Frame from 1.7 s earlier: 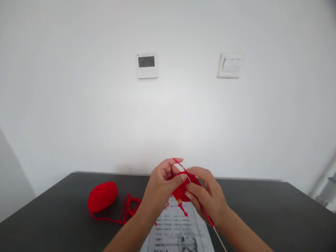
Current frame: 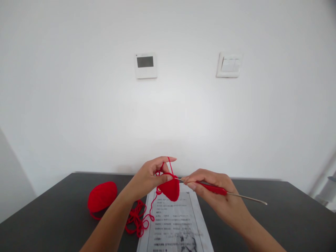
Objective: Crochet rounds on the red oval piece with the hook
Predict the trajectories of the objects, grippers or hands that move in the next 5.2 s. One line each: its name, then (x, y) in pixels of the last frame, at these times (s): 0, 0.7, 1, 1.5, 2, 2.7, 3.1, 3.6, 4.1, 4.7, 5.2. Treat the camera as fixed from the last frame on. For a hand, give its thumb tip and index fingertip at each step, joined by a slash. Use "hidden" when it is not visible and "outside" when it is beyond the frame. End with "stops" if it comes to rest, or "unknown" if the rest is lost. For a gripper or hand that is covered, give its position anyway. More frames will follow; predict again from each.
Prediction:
red oval crochet piece: (170, 188) (172, 204) (178, 196) (174, 186) (173, 187) (169, 206) (169, 203) (162, 199) (156, 200) (151, 202) (157, 205)
metal crochet hook with red grip: (218, 190) (219, 207) (218, 207) (203, 213) (208, 220) (218, 220) (216, 217) (227, 219) (234, 219) (232, 209) (228, 202)
left hand: (172, 176)/(176, 161) (178, 189)/(183, 167) (179, 176)/(180, 158) (178, 166)/(179, 171) (176, 165)/(175, 172) (177, 165)/(185, 171) (182, 189)/(185, 166) (176, 184)/(180, 163) (169, 191)/(180, 172) (167, 198)/(180, 181) (173, 198)/(183, 180)
right hand: (190, 183)/(185, 186) (187, 194)/(179, 195) (190, 186)/(182, 185) (183, 187)/(178, 184) (187, 196)/(182, 191) (185, 203)/(180, 200) (185, 198)/(179, 196) (191, 199)/(182, 196) (195, 205)/(183, 204) (198, 209)/(187, 209) (197, 205)/(190, 203)

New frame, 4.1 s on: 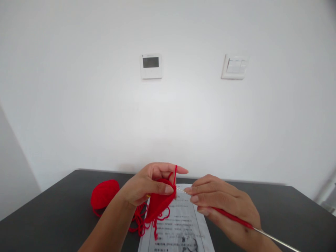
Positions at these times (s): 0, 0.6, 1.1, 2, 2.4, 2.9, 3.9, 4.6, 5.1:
red oval crochet piece: (160, 200) (155, 202) (161, 205) (174, 197) (175, 199) (176, 198) (178, 197) (180, 190) (179, 185)
metal crochet hook with red grip: (241, 222) (239, 212) (234, 204) (233, 211) (236, 199) (238, 204) (220, 218) (218, 218) (211, 213)
left hand: (174, 192)/(184, 172) (171, 198)/(184, 181) (177, 199)/(187, 181) (182, 178)/(184, 166) (181, 180)/(184, 168) (181, 180)/(184, 168) (184, 180)/(185, 166) (185, 173)/(184, 162) (184, 170)/(182, 160)
right hand: (201, 206)/(189, 205) (203, 211)/(193, 210) (202, 206)/(196, 204) (199, 191)/(191, 191) (202, 187)/(197, 191) (202, 191)/(195, 196) (190, 194)/(185, 192) (192, 202)/(186, 187) (191, 188)/(185, 183)

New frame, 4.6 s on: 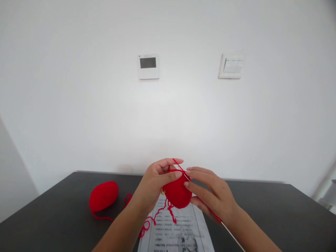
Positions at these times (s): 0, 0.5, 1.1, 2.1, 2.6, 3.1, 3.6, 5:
red oval crochet piece: (178, 190) (177, 185) (173, 178) (170, 185) (174, 191) (174, 200) (176, 193) (172, 201)
metal crochet hook with red grip: (216, 217) (209, 213) (210, 202) (222, 185) (224, 189) (227, 206) (226, 208) (228, 214)
left hand: (183, 172)/(182, 162) (182, 169)/(181, 160) (171, 167)/(175, 158) (175, 173)/(177, 166) (181, 179)/(178, 181) (184, 188)/(179, 191) (184, 183)/(187, 173) (178, 175)/(180, 181)
right hand: (191, 202)/(184, 187) (189, 188)/(183, 183) (187, 183)/(180, 180) (195, 179)/(188, 178) (197, 182)/(192, 181) (197, 192)/(187, 190) (196, 190)/(186, 191) (200, 201)/(188, 199)

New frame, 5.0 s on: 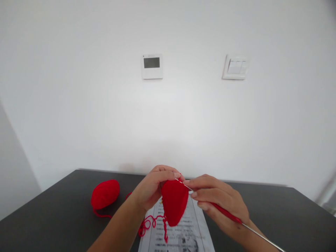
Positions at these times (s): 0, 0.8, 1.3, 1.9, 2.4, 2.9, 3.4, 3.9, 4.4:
red oval crochet piece: (175, 201) (172, 202) (161, 196) (160, 194) (159, 197) (172, 201) (178, 192) (176, 193) (175, 199)
metal crochet hook with red grip: (232, 216) (229, 217) (232, 211) (233, 222) (237, 212) (233, 206) (229, 209) (232, 193) (235, 194)
left hand: (181, 175)/(183, 181) (184, 193)/(190, 180) (174, 190)/(180, 181) (171, 191)/(180, 183) (171, 195)/(174, 190) (182, 191)/(178, 189) (185, 183)/(188, 181) (181, 178)/(184, 169) (181, 181)/(184, 172)
right hand: (203, 203)/(191, 200) (195, 200)/(189, 198) (197, 198)/(190, 200) (200, 208)/(190, 205) (202, 209)/(193, 208) (199, 192)/(194, 194) (199, 191)/(190, 189) (203, 184)/(199, 184) (207, 189)/(201, 192)

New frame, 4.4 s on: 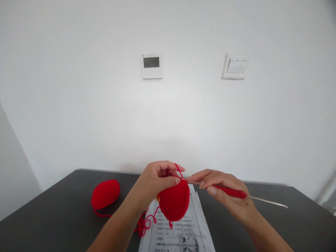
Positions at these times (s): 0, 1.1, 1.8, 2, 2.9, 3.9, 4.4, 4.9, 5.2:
red oval crochet piece: (175, 199) (181, 196) (181, 186) (182, 186) (173, 184) (172, 197) (173, 190) (177, 183) (176, 187)
metal crochet hook with red grip: (235, 193) (222, 207) (213, 215) (209, 215) (219, 196) (230, 200) (224, 209) (222, 212) (223, 217)
left hand: (181, 181)/(184, 172) (181, 179)/(186, 168) (186, 173)/(184, 163) (186, 172)/(184, 162) (175, 173)/(179, 166) (177, 185)/(181, 177) (179, 175)/(182, 172) (179, 166)/(176, 168) (179, 167)/(176, 170)
right hand: (207, 188)/(201, 191) (194, 191)/(186, 190) (189, 184)/(181, 174) (189, 185)/(182, 180) (195, 185)/(185, 185) (198, 192)/(191, 193) (195, 191)/(184, 191) (195, 190)/(185, 184) (197, 192)/(186, 190)

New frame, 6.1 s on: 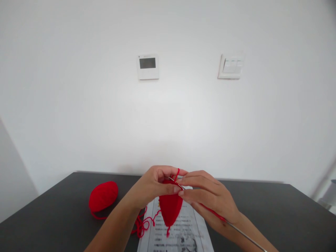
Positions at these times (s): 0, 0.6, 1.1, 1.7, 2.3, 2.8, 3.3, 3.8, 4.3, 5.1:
red oval crochet piece: (171, 203) (156, 193) (152, 193) (152, 194) (153, 196) (154, 195) (162, 197) (168, 196) (173, 196) (174, 195)
metal crochet hook with red grip: (218, 216) (225, 214) (226, 217) (228, 216) (227, 210) (232, 215) (226, 196) (219, 217) (228, 202) (230, 203)
left hand: (184, 192)/(189, 175) (169, 184)/(178, 172) (167, 186)/(177, 175) (166, 188)/(176, 179) (166, 191)/(176, 182) (164, 190)/(178, 184) (175, 191)/(175, 187) (180, 188)/(180, 180) (178, 177)/(180, 174) (174, 177)/(179, 179)
right hand: (187, 196)/(179, 195) (192, 197)/(183, 199) (194, 202)/(184, 203) (194, 204)/(185, 204) (193, 204)/(186, 204) (200, 208)/(189, 210) (200, 195)/(196, 195) (189, 196)/(179, 195) (197, 189)/(188, 190) (198, 187)/(190, 192)

